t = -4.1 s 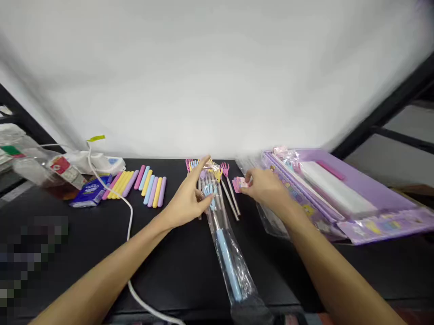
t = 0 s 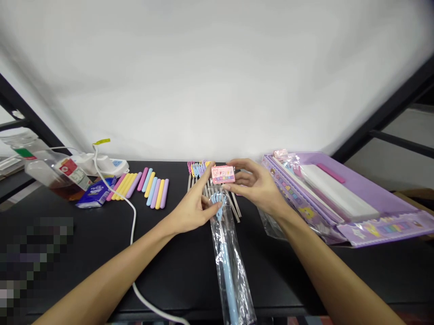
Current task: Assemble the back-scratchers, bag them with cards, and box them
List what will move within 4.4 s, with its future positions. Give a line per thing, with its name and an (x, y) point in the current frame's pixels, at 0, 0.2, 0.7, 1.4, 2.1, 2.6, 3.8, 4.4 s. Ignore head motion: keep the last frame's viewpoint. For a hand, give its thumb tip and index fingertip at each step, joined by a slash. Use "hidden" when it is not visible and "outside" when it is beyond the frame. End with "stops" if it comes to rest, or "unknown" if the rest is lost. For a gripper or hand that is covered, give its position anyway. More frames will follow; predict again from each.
blue back-scratcher in a clear bag: (225, 253) (226, 254) (225, 255) (224, 256) (223, 256) (224, 254) (225, 248) (228, 188)
small pink card: (223, 174) (224, 172) (226, 175) (224, 174) (224, 176) (224, 180) (221, 177) (186, 150)
left hand: (226, 205)/(211, 163) (226, 206)/(209, 159) (225, 207)/(208, 161) (225, 207)/(211, 160) (225, 207)/(212, 163) (226, 208)/(212, 162) (225, 202)/(218, 167) (207, 163)/(190, 155)
right hand: (223, 187)/(227, 166) (225, 184)/(229, 163) (229, 180)/(233, 168) (230, 180)/(228, 167) (228, 183)/(228, 171) (226, 186)/(226, 173) (232, 177)/(233, 172) (228, 197)/(237, 189)

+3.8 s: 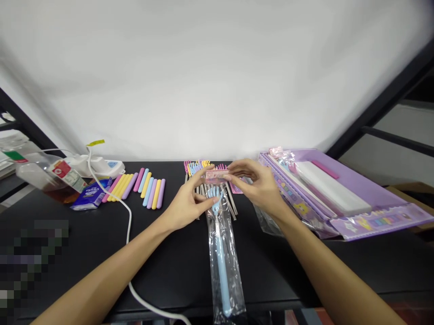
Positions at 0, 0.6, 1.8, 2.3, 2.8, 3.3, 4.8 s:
blue back-scratcher in a clear bag: (220, 246) (223, 186) (324, 190) (316, 184) stops
small pink card: (216, 176) (180, 150) (284, 152) (277, 155) stops
telescopic metal back-scratcher with pink claw: (231, 196) (231, 196) (231, 196) (231, 196) (229, 188) (221, 194) (225, 172)
left hand: (220, 200)/(213, 166) (202, 162)/(185, 154) (277, 165)/(278, 168) (208, 188)/(212, 184) (209, 201)/(212, 187) (212, 201)/(211, 184) (192, 186)/(190, 175)
right hand: (226, 175)/(228, 170) (223, 195)/(232, 188) (299, 161)/(294, 165) (236, 189)/(235, 186) (229, 192)/(232, 186) (224, 198)/(225, 191) (221, 178)/(222, 171)

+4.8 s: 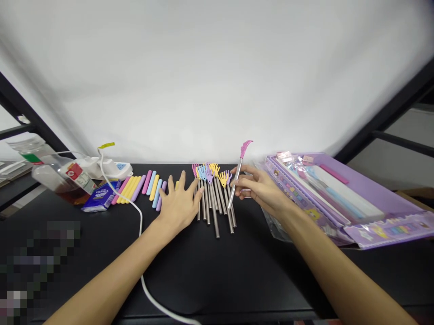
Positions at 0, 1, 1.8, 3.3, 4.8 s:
telescopic metal back-scratcher with pink claw: (237, 176) (236, 178) (236, 177) (248, 179) (229, 193)
pink handle grip: (146, 181) hidden hidden (200, 188) (198, 200)
left hand: (201, 189)/(198, 178) (180, 177)/(170, 182) (159, 184)/(166, 179) (213, 190)/(210, 189) (218, 199)/(210, 214)
right hand: (231, 182)/(232, 174) (231, 183)/(230, 175) (230, 182)/(230, 175) (246, 166)/(257, 190) (239, 191)/(231, 195)

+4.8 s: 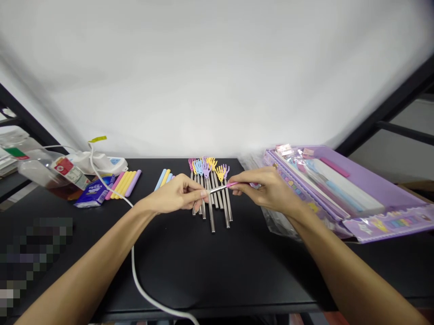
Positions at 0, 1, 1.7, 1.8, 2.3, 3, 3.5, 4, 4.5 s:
telescopic metal back-scratcher with pink claw: (225, 187) (249, 167) (275, 161) (275, 161) (289, 164) (287, 161) (214, 170) (208, 168) (220, 163)
pink handle grip: (193, 195) (196, 181) (164, 184) (162, 182) (168, 182) (151, 171) (77, 194) (73, 179) (98, 178)
left hand: (213, 193)/(205, 208) (212, 180)/(210, 177) (211, 178)/(210, 175) (208, 177)/(206, 174) (208, 177)/(212, 166) (206, 172)/(210, 164) (202, 171)/(210, 167) (202, 168)/(210, 166) (194, 167)/(197, 160)
right hand: (235, 185)/(227, 189) (230, 165)/(228, 170) (260, 144)/(254, 163) (278, 137)/(270, 159) (261, 144)/(256, 163) (287, 136)/(273, 160) (270, 140)/(259, 161) (309, 135)/(291, 159) (298, 135)/(291, 157)

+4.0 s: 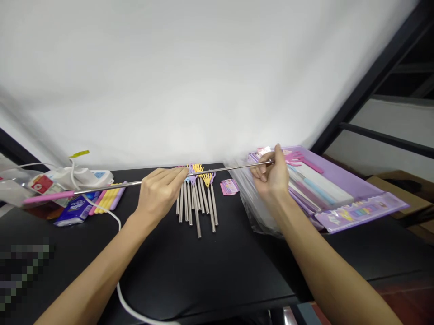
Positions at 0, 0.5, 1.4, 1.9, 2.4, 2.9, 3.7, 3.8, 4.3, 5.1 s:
telescopic metal back-scratcher with pink claw: (190, 175) (202, 170) (221, 167) (217, 169) (213, 173) (238, 161) (206, 170) (209, 168) (208, 169) (224, 169)
pink handle grip: (50, 198) (78, 194) (153, 184) (174, 181) (172, 187) (146, 178) (85, 188) (90, 189) (97, 188) (169, 183)
left hand: (184, 176)/(192, 173) (177, 176)/(180, 168) (184, 179)/(182, 176) (186, 182)/(183, 181) (191, 183)/(191, 178) (179, 173)/(175, 173) (166, 170)/(172, 173) (165, 170)/(172, 173) (186, 176)/(189, 172) (191, 183)/(192, 175)
right hand: (278, 139)/(265, 161) (269, 139)/(266, 160) (249, 143)/(244, 159) (230, 157)/(225, 167) (223, 165)/(226, 167) (271, 137)/(260, 157) (286, 139)/(264, 157) (293, 137)/(269, 156) (280, 138)/(265, 157) (238, 154)/(237, 166)

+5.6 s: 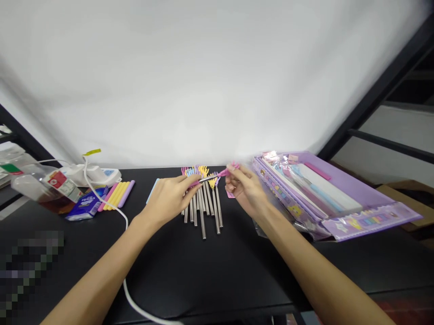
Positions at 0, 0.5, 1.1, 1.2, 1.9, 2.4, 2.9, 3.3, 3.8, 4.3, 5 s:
telescopic metal back-scratcher with pink claw: (217, 176) (238, 165) (241, 167) (241, 167) (208, 171) (201, 177) (230, 170) (218, 171) (238, 166) (232, 171) (227, 178)
pink handle grip: (178, 188) (160, 179) (148, 180) (147, 180) (93, 187) (68, 204) (105, 187) (114, 191) (165, 181) (197, 181) (198, 192)
left hand: (200, 185)/(203, 178) (183, 177)/(181, 175) (183, 177)/(181, 175) (181, 175)/(178, 174) (168, 173)/(170, 177) (198, 179)/(200, 176) (186, 178)/(187, 173) (188, 179)/(185, 173) (186, 180)/(182, 177) (202, 185)/(198, 182) (206, 193)/(205, 193)
right hand: (226, 167)/(228, 172) (266, 147)/(268, 159) (276, 143)/(266, 160) (285, 142)/(271, 161) (300, 145)/(277, 161) (281, 146)/(262, 163) (299, 146)/(288, 161) (258, 150)/(256, 162) (280, 145)/(270, 158) (237, 163)/(227, 171) (263, 185)/(256, 176)

